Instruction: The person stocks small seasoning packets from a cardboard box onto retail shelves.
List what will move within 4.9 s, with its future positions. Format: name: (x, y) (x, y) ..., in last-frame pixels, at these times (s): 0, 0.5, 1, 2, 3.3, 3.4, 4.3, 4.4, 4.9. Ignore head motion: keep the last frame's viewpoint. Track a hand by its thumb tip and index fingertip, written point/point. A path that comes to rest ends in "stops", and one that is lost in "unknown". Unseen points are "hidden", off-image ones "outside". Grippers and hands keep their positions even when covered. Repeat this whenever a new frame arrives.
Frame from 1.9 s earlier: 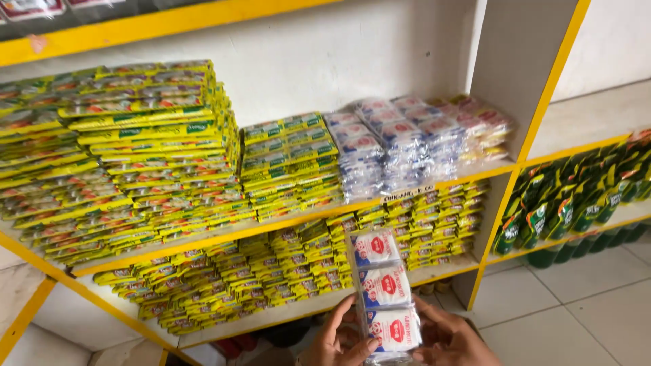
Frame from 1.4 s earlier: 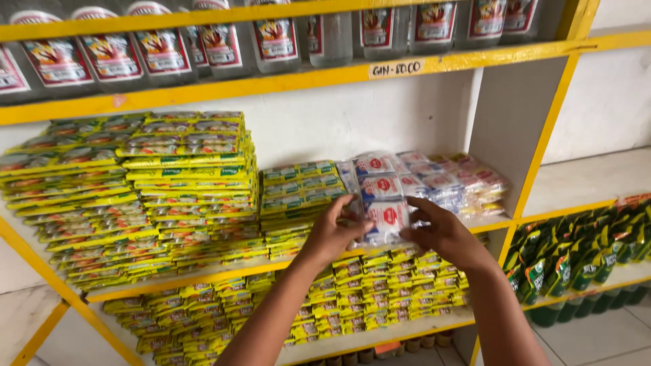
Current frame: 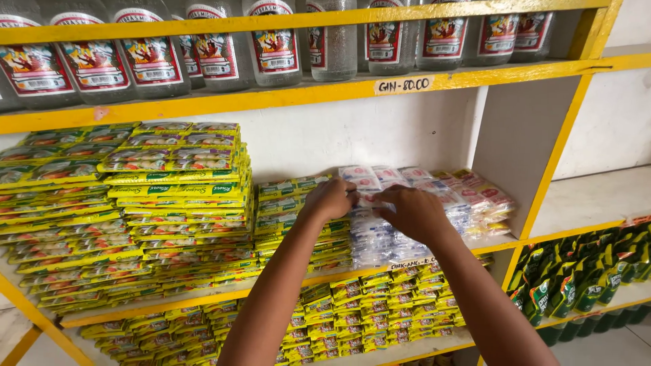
blue and white seasoning packet bundle: (362, 186) (366, 187) hidden hidden hidden hidden (344, 172) stops
blue and white seasoning packet bundle: hidden hidden outside outside outside outside outside outside (386, 348)
left hand: (360, 198)/(355, 188) (361, 195)/(358, 185) outside outside outside outside outside outside outside/(352, 352)
right hand: (376, 212)/(375, 198) (387, 214)/(386, 199) outside/(388, 365) outside outside outside outside outside outside/(421, 361)

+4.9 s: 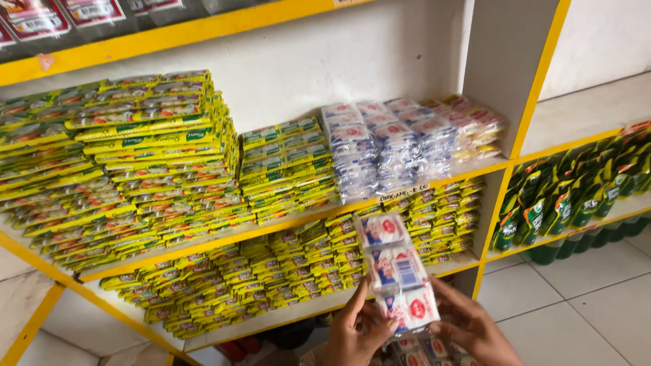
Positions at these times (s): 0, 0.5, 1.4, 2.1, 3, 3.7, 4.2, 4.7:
blue and white seasoning packet bundle: (397, 270) (417, 140) (396, 117) (396, 118) hidden hidden hidden hidden
left hand: (394, 324)/(368, 277) (410, 170)/(385, 136) (372, 131)/(372, 136) (396, 144)/(386, 141) (389, 345)/(389, 347) outside outside outside
right hand: (433, 328)/(427, 280) (442, 178)/(439, 144) (424, 132)/(415, 115) (423, 132)/(419, 124) (397, 347)/(392, 342) outside outside outside

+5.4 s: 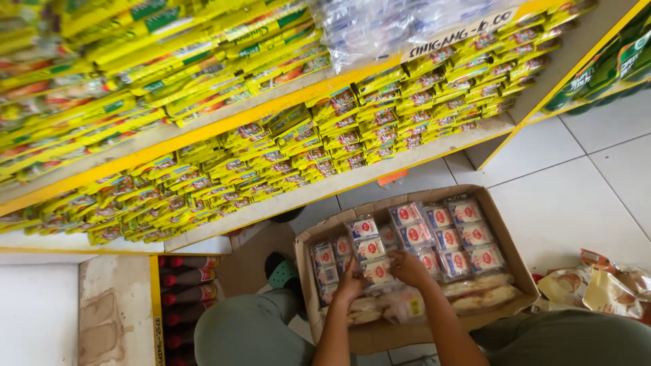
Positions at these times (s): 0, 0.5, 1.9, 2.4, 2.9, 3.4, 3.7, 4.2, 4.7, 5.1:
blue and white seasoning packet bundle: (371, 251) (376, 233) outside outside outside outside outside hidden hidden hidden
left hand: (372, 278)/(355, 253) (373, 269)/(354, 237) outside outside outside outside outside (539, 163)/(532, 138) (387, 273)/(384, 273) (347, 294)/(342, 294)
right hand: (389, 271)/(387, 255) (397, 259)/(396, 238) outside outside outside outside outside (554, 131)/(538, 112) (396, 279)/(388, 276) (376, 301)/(373, 294)

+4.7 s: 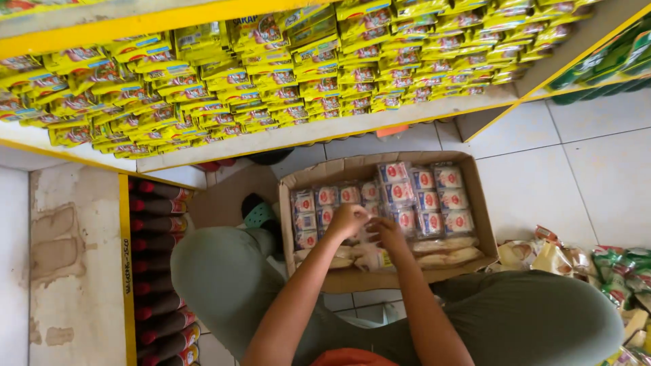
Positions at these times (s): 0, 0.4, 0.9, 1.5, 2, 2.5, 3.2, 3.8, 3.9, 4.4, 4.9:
yellow and white seasoning packet bundle: (343, 252) (339, 237) (339, 237) (342, 225) (360, 216) (386, 195) (403, 196) (400, 201) (399, 201) (403, 196) (420, 195)
left hand: (371, 215)/(368, 216) (326, 234)/(321, 234) (320, 239)/(319, 243) (334, 225)/(333, 223) (345, 209)/(347, 210) (359, 200)/(348, 181) (367, 188)/(366, 188) (366, 178)/(368, 187) (369, 186)/(364, 188) (372, 195)/(356, 177) (380, 204)/(387, 188)
right hand: (377, 223)/(370, 221) (352, 243)/(351, 237) (353, 251)/(351, 243) (356, 234)/(360, 230) (373, 213)/(371, 212) (404, 194)/(406, 191) (423, 199)/(421, 201) (423, 198)/(417, 202) (415, 204)/(414, 200) (417, 209)/(424, 192) (433, 207)/(437, 195)

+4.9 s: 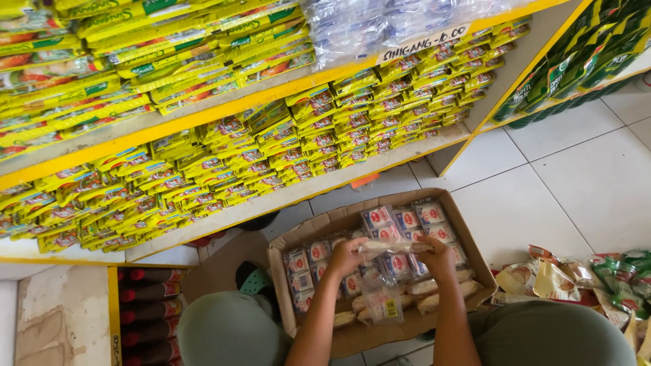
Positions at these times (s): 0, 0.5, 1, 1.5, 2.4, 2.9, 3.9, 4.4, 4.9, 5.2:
yellow and white seasoning packet bundle: (390, 247) (387, 245) (380, 251) (376, 239) (410, 226) (572, 134) outside outside outside outside
left hand: (364, 257)/(368, 239) (362, 242)/(360, 238) (350, 235)/(344, 235) (348, 233)/(346, 223) (374, 221)/(367, 197) (522, 101)/(510, 95) outside outside outside outside
right hand: (416, 252)/(417, 238) (409, 252)/(411, 245) (408, 244)/(415, 245) (398, 248)/(399, 228) (416, 241)/(420, 227) (517, 173)/(521, 161) outside outside outside outside

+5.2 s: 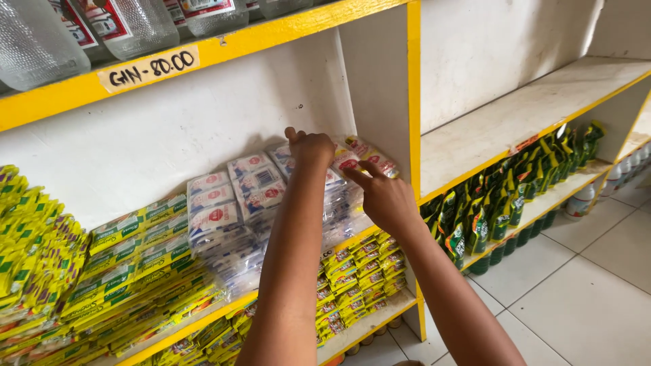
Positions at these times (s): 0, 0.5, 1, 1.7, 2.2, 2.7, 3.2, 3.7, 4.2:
yellow and white seasoning packet bundle: (346, 162) (319, 161) stops
left hand: (325, 152)/(322, 154) (362, 210)/(360, 197) outside outside outside outside outside outside outside
right hand: (373, 189)/(347, 168) (386, 272)/(379, 257) outside outside outside outside outside outside outside

